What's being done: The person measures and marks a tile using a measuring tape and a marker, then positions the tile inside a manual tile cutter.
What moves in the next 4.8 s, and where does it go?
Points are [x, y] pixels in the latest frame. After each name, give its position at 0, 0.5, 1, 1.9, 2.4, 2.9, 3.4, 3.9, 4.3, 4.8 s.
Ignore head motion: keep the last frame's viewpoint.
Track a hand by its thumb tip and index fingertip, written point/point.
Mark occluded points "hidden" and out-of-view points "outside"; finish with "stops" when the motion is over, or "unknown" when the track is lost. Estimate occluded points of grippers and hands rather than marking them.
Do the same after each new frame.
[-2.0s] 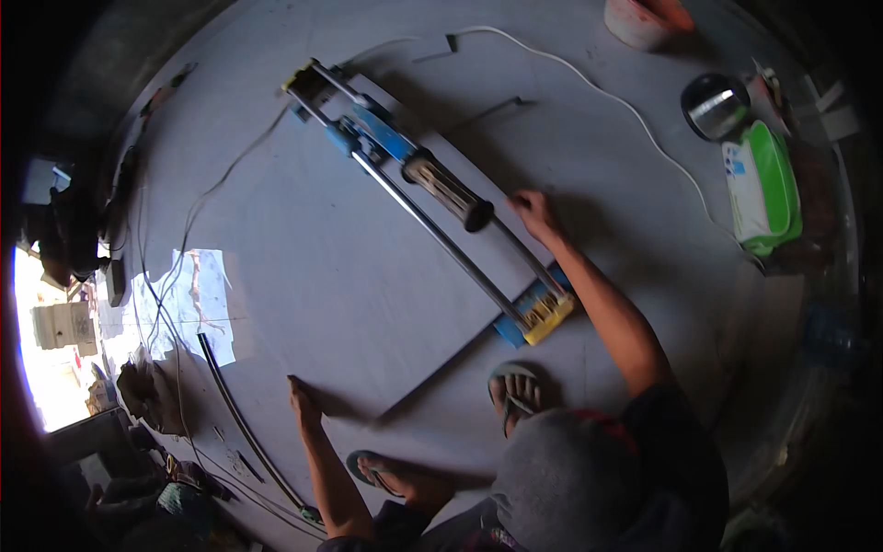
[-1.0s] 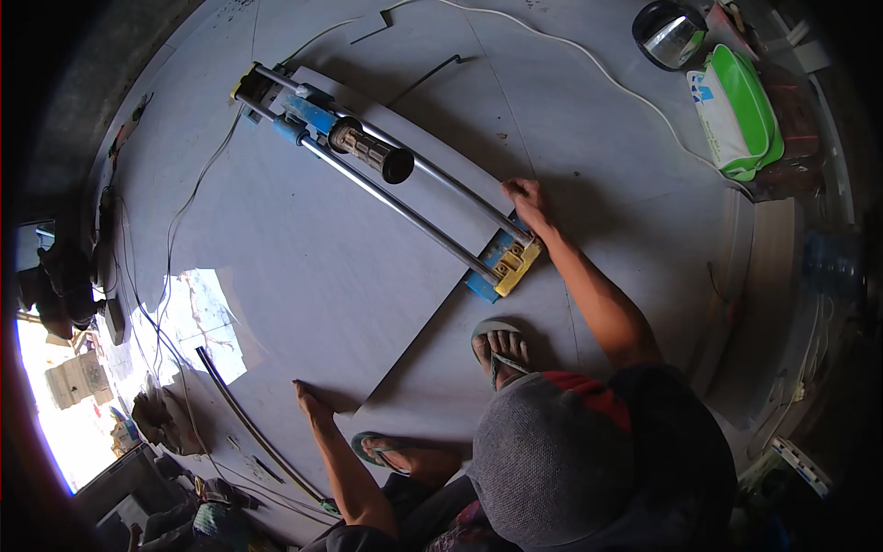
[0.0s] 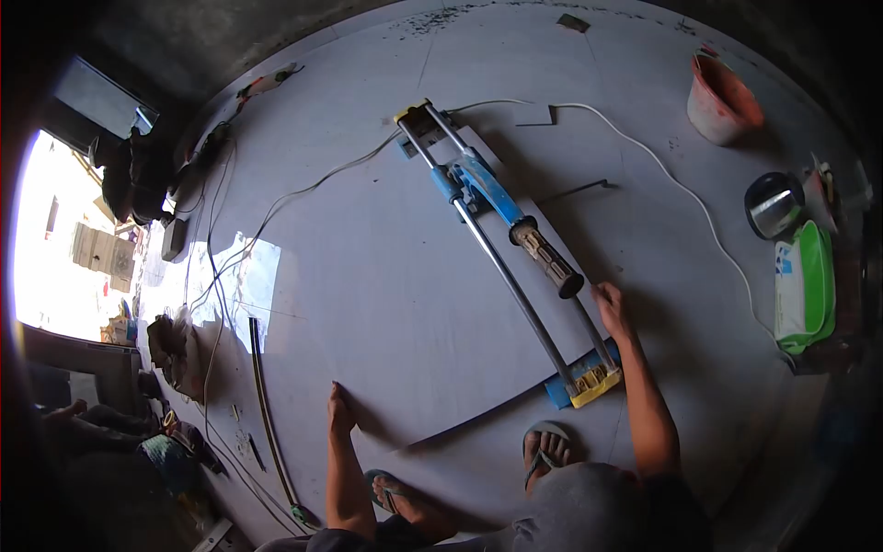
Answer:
large grey tile: [418, 293] [416, 286] [441, 294] [443, 307] [442, 307] [414, 291] [413, 291] [452, 307] stops
right hand: [593, 287]/[597, 296] [585, 277]/[591, 285] [582, 276]/[588, 278] [599, 305]/[603, 313] [600, 302]/[601, 308] [585, 278]/[593, 285] [581, 273]/[590, 280] [603, 326]/[611, 300] [601, 341]/[608, 322] [606, 335]/[607, 324]

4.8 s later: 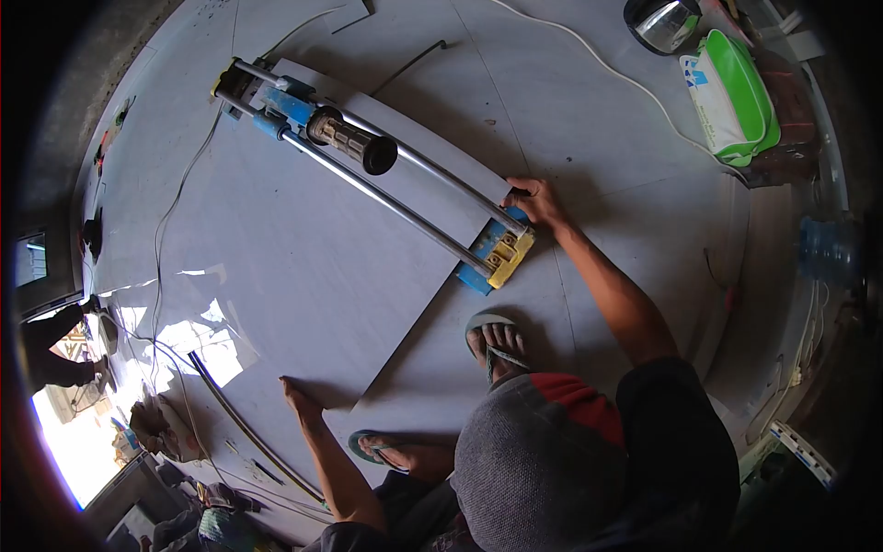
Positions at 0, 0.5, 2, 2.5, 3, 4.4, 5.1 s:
large grey tile: [331, 248] [336, 247] [292, 248] [320, 244] [314, 243] [316, 261] [298, 253]
manual tile cutter's blue sliding handle: [297, 112] [297, 112] [297, 112] [294, 108] [527, 253] [464, 180] [217, 74]
left hand: [280, 376]/[293, 364] [280, 375]/[292, 359] [295, 365]/[297, 370] stops
right hand: [505, 198]/[502, 186] [500, 202]/[504, 177] [509, 205]/[493, 149] [294, 148]/[341, 148] [616, 339]/[623, 333] [505, 239]/[540, 280] [208, 74]/[235, 85]

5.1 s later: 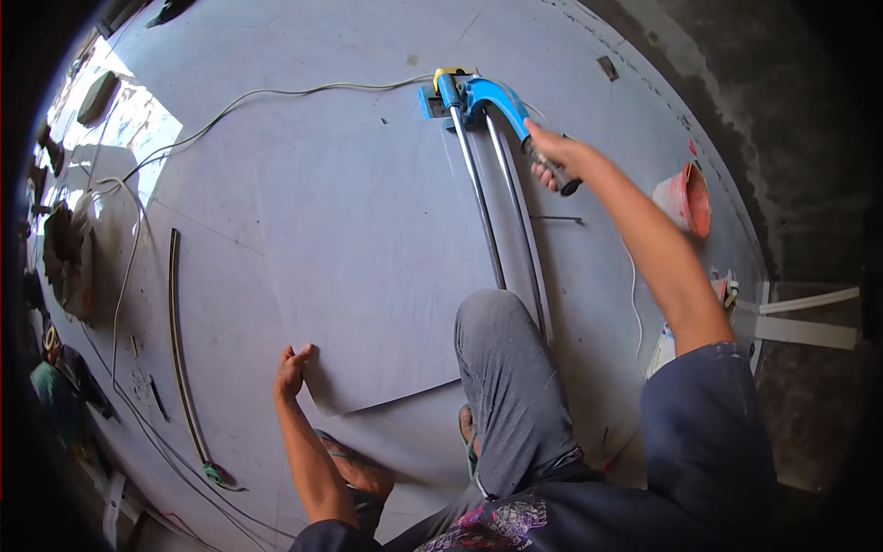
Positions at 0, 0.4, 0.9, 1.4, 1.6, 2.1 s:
manual tile cutter's blue sliding handle: [508, 106] [510, 116] [510, 119] [547, 335] stops
left hand: [309, 345]/[308, 343] [308, 345]/[308, 343] [310, 344]/[309, 340] [304, 343]/[307, 345] [296, 332]/[313, 339] [296, 320]/[294, 348]
right hand: [527, 118]/[537, 161] [531, 135]/[539, 176] [532, 144]/[536, 188] [580, 330]/[588, 359] [549, 263]/[551, 275] [578, 250]/[579, 262]

